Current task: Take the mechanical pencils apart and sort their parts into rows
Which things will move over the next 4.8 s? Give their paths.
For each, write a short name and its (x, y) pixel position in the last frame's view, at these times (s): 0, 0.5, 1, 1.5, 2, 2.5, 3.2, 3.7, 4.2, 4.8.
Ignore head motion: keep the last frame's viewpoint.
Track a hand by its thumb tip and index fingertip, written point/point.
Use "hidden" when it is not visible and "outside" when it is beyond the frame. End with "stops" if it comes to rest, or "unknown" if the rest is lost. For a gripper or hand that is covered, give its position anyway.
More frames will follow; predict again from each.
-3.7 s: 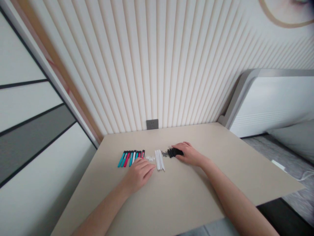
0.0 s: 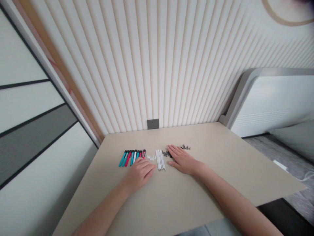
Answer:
left hand: (154, 169)/(156, 170) (154, 169)/(156, 170) (154, 169)/(155, 170) (154, 169)/(155, 170) (154, 170)/(156, 170) (154, 170)/(156, 171) (154, 170)/(156, 171) (154, 171)/(156, 171) (152, 168)/(154, 169) (110, 149)/(110, 144)
right hand: (169, 163)/(166, 149) (176, 158)/(172, 144) (183, 156)/(177, 147) (181, 157)/(175, 146) (179, 157)/(173, 148) (176, 158)/(172, 148) (172, 159)/(167, 150) (171, 159)/(166, 151) (173, 159)/(168, 149) (203, 134)/(200, 131)

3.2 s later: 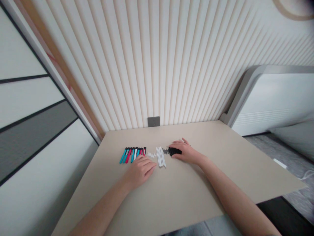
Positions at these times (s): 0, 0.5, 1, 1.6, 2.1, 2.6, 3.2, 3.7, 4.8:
teal pencil barrel with black end: (126, 155) (126, 155) (126, 155) (126, 155) (126, 155) (126, 155) (126, 155) (123, 154) (132, 150)
left hand: (154, 167)/(157, 168) (155, 167)/(157, 168) (153, 165)/(155, 166) (111, 146)/(111, 141) (112, 150)/(103, 138) (124, 155)/(127, 153) (122, 154)/(122, 154) (119, 155)/(121, 152) (129, 152)/(127, 146)
right hand: (173, 157)/(168, 148) (171, 157)/(167, 149) (173, 156)/(168, 147) (203, 132)/(201, 129) (206, 133)/(205, 126) (190, 138)/(187, 136) (190, 138)/(187, 137) (189, 139)/(185, 138) (165, 152)/(162, 151)

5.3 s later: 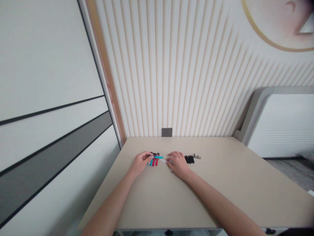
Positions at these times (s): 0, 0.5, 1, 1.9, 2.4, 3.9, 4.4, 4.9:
teal pencil barrel with black end: (156, 157) (157, 157) (160, 159) (154, 150) (160, 161) (158, 158) stops
thin white inner tube: (174, 164) (174, 164) (174, 164) (174, 164) (174, 163) (179, 158) stops
left hand: (153, 157)/(153, 156) (155, 157)/(154, 156) (157, 160)/(158, 158) (155, 156)/(156, 155) (157, 163)/(159, 161) (155, 159)/(156, 157) stops
right hand: (167, 162)/(166, 162) (173, 160)/(170, 160) (171, 161)/(169, 161) (176, 160)/(173, 161) (177, 169)/(176, 171) (181, 158)/(178, 160) stops

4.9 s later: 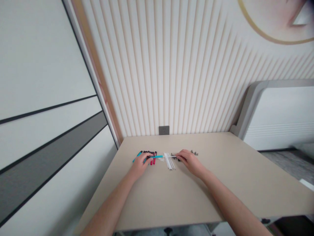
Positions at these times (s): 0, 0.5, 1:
thin white inner tube: (175, 157) (172, 160) (168, 159)
right hand: (178, 157)/(175, 159) (173, 160)/(171, 158) (172, 160)/(170, 159)

